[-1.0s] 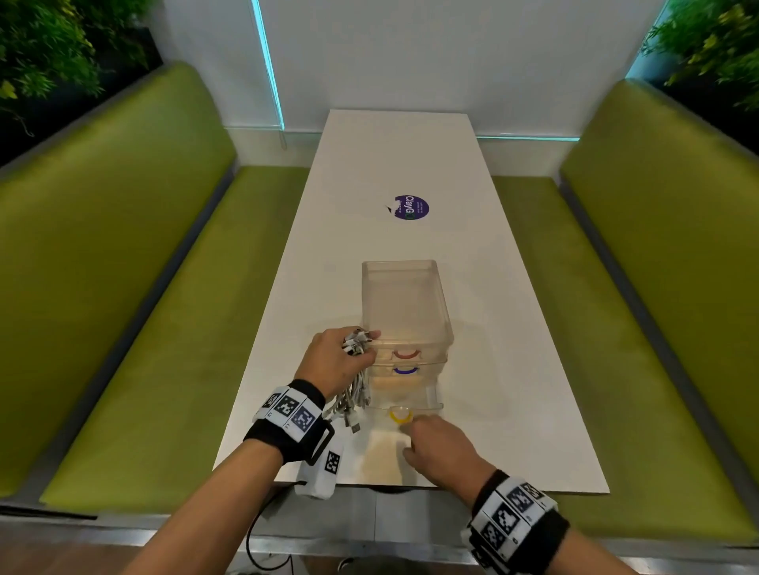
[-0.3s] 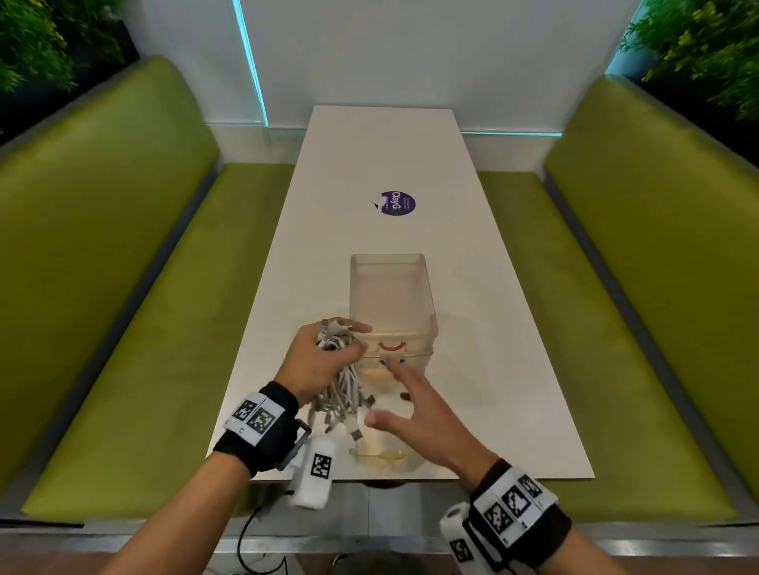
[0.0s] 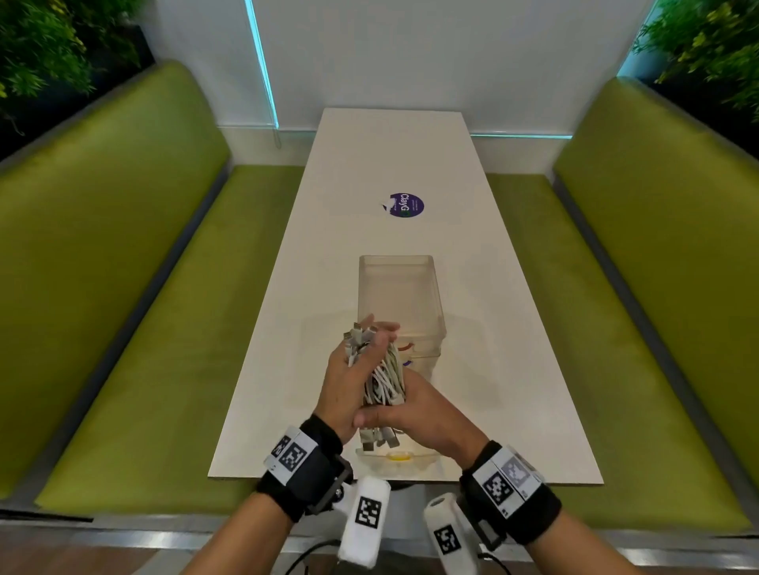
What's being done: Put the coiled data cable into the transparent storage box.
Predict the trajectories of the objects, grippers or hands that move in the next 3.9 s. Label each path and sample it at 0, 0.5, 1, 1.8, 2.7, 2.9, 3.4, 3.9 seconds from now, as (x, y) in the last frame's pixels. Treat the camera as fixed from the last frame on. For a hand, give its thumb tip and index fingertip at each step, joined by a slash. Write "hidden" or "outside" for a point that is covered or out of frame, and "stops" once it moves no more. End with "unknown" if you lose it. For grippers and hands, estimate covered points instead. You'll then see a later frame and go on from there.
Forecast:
bundle of white data cables: (379, 382) (406, 395) (414, 390) (396, 400) (399, 386) (401, 379) (393, 374) (393, 374)
clear drawer with yellow handle: (397, 429) (397, 429) (397, 429) (399, 414) (402, 394) (404, 392) (400, 385) (397, 373)
left hand: (390, 331)/(396, 336) (380, 333)/(376, 303) (358, 346)/(390, 325) (362, 344)/(390, 324) (363, 337)/(390, 322) stops
right hand: (356, 416)/(353, 370) (403, 411)/(410, 393) (414, 408)/(424, 402) (381, 432)/(385, 405) (406, 422)/(392, 389) (403, 439)/(383, 412) (413, 412)/(401, 400) (402, 398)/(396, 392)

